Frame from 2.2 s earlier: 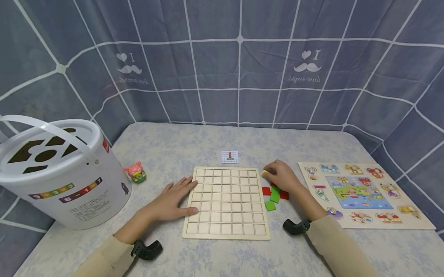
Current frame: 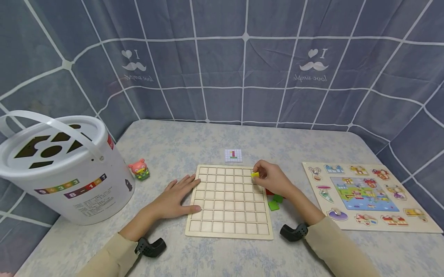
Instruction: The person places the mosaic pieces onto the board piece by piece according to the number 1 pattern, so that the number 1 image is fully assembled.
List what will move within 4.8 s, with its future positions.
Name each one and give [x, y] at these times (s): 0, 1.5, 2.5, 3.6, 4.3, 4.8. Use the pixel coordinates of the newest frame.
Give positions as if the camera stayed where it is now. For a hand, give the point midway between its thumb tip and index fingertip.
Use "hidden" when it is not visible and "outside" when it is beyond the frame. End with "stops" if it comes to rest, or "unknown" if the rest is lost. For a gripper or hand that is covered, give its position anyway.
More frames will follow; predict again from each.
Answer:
yellow quarter-circle mosaic piece: [255, 175] [224, 179] stops
right hand: [251, 176] [219, 178] [216, 181] [217, 178] [226, 178] [238, 175]

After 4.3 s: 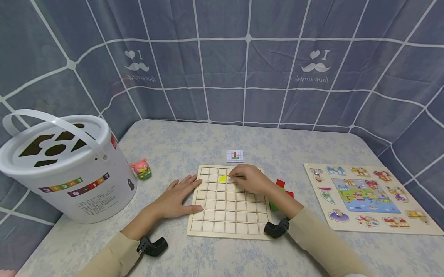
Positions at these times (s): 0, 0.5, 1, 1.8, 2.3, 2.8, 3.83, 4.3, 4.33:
right hand: [228, 179] [239, 176] [254, 174] [273, 177] [276, 181] stops

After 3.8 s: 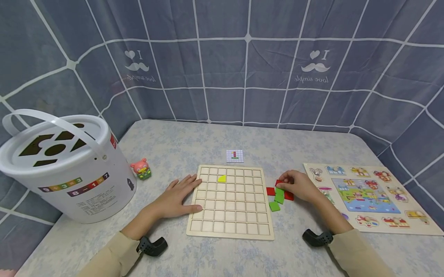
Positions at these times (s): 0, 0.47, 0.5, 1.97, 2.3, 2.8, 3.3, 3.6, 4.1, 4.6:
red square mosaic tile: [280, 183] [280, 183] [280, 183] [274, 182] [266, 183] [254, 182] [245, 181] [239, 180] [232, 179] [230, 179]
right hand: [276, 184] [277, 184] [276, 184] [269, 184] [263, 185] [251, 186] [240, 184] [235, 183] [228, 182] [225, 179]

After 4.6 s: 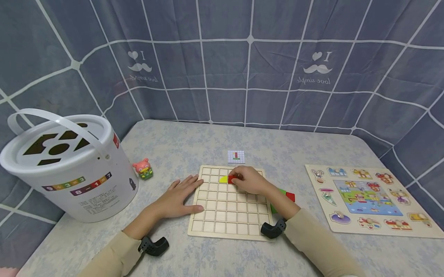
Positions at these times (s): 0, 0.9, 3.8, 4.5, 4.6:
right hand: [227, 180] [228, 178] [263, 181] [268, 189] [268, 191]

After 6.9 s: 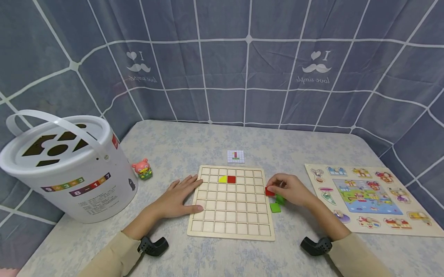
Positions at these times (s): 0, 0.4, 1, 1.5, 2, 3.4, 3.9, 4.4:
red square mosaic tile: [270, 192] [262, 190] [252, 189] [243, 189] [235, 188] stops
right hand: [266, 189] [258, 187] [248, 187] [238, 185] [231, 185] stops

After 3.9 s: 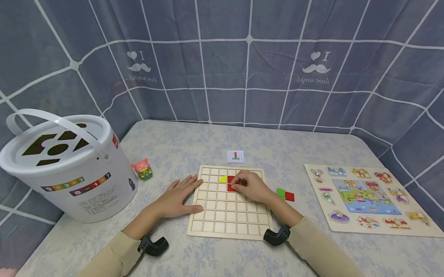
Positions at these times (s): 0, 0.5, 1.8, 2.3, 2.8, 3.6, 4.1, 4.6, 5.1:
right hand: [229, 187] [229, 186] [247, 183] [258, 183] [270, 182] [282, 188] [284, 196] [286, 198] [287, 199]

